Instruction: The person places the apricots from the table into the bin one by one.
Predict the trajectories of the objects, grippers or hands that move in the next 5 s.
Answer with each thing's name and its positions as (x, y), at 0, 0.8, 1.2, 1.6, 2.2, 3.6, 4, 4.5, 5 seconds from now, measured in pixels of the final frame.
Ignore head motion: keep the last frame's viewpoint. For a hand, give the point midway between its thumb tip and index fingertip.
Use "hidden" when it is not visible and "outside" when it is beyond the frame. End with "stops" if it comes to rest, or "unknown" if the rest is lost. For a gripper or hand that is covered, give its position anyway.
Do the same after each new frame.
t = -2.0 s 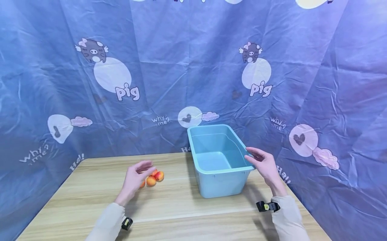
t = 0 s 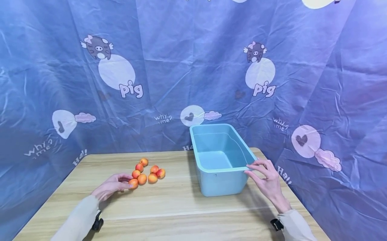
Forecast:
orange-red apricot: (134, 183) (134, 183) (133, 186) (132, 187) (138, 173) (166, 146) (177, 139) (187, 133) (200, 132)
left hand: (135, 183) (137, 185) (137, 188) (136, 189) (141, 174) (171, 147) (183, 138) (193, 132) (206, 133)

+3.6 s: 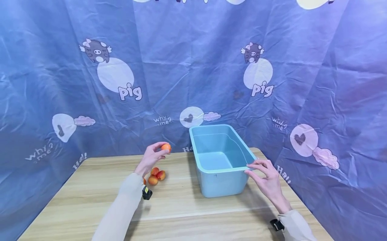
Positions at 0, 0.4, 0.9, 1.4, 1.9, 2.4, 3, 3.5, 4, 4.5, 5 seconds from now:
orange-red apricot: (166, 148) (177, 140) (187, 134) (199, 133) (204, 133) (203, 134) (204, 135) (220, 153) stops
left hand: (171, 149) (182, 140) (193, 133) (205, 134) (211, 134) (210, 135) (209, 134) (208, 133) (202, 134) (191, 141) (179, 150)

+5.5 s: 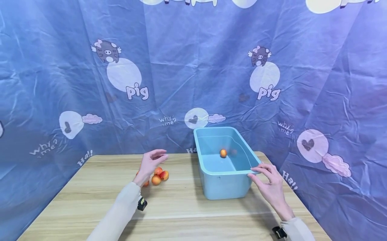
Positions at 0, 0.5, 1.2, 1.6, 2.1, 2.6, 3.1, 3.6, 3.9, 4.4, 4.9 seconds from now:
reddish apricot: (140, 176) (140, 176) (140, 176) (140, 176) (140, 176) (138, 176) (136, 176) (133, 170) (134, 166) (138, 159) (146, 154)
left hand: (169, 155) (161, 159) (141, 165) (137, 171) (141, 176) (142, 178) (140, 180) (137, 172) (137, 166) (141, 159) (150, 155)

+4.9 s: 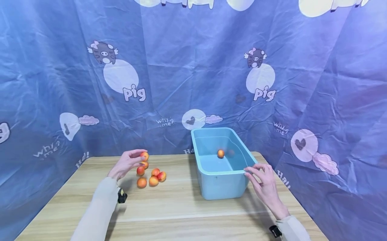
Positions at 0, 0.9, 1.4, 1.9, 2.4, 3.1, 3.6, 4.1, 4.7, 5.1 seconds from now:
reddish apricot: (144, 156) (166, 145) (181, 141) (194, 134) (209, 138) (205, 137) (206, 164) stops
left hand: (148, 157) (171, 146) (186, 141) (200, 135) (214, 138) (210, 137) (208, 135) (206, 138) (198, 143) (194, 149)

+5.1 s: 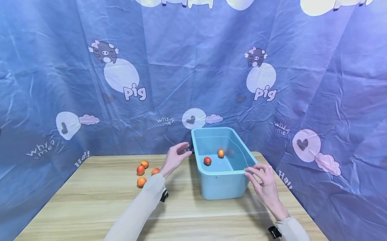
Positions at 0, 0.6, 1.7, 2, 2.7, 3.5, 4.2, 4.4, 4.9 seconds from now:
orange apricot: (141, 182) (141, 182) (141, 182) (141, 182) (141, 182) (142, 183) (140, 181) (140, 178) (147, 170)
left hand: (194, 149) (183, 156) (152, 163) (145, 166) (145, 180) (146, 185) (145, 183) (145, 180) (151, 172)

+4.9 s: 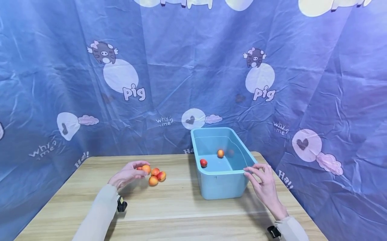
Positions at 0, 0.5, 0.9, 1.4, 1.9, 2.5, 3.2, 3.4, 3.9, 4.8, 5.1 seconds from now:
orange apricot: (146, 169) (150, 163) (159, 156) (169, 148) (179, 145) (187, 139) (199, 135) (201, 136) stops
left hand: (150, 171) (155, 164) (164, 158) (174, 148) (184, 146) (193, 140) (204, 136) (207, 137) (205, 136) (205, 137) (206, 139)

